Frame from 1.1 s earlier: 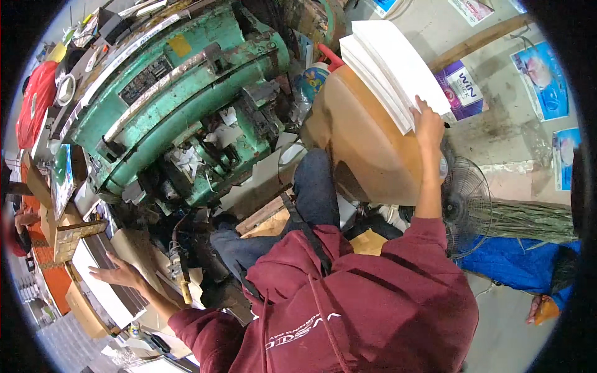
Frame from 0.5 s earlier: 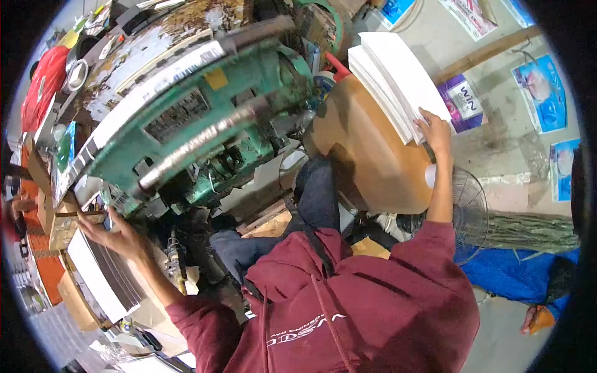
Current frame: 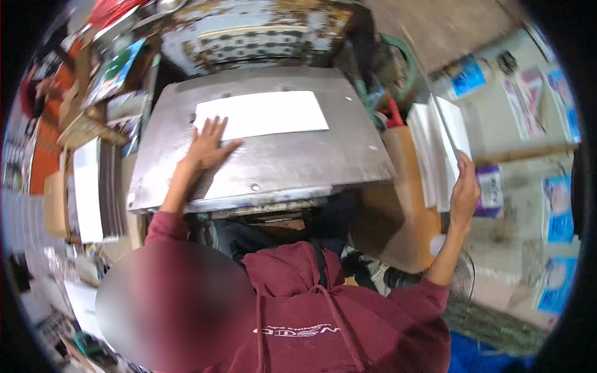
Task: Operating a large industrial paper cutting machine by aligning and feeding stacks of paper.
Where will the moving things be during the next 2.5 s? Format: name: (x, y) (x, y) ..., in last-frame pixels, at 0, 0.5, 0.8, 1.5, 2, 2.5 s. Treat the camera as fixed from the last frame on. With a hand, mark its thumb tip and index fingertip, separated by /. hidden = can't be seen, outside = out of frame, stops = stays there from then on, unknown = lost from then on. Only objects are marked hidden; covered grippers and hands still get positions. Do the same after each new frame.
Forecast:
white paperboard sheet: (261, 114) (208, 182) (86, 176) (77, 192) (84, 180) (84, 180)
white paperboard sheet: (436, 101) (251, 96) hidden hidden hidden (263, 99)
white paperboard sheet: (455, 132) (455, 132) (455, 132) (455, 132) (474, 94) (465, 117)
left hand: (237, 143)/(219, 115) (169, 244)/(167, 210) (96, 254)/(79, 236) (98, 224)/(85, 232) (94, 187)/(73, 195) (211, 105)/(200, 81)
right hand: (460, 167)/(459, 153) (310, 101)/(306, 97) (295, 27)/(297, 23) (443, 186)/(459, 189) (457, 170)/(464, 171) (472, 178)/(473, 176)

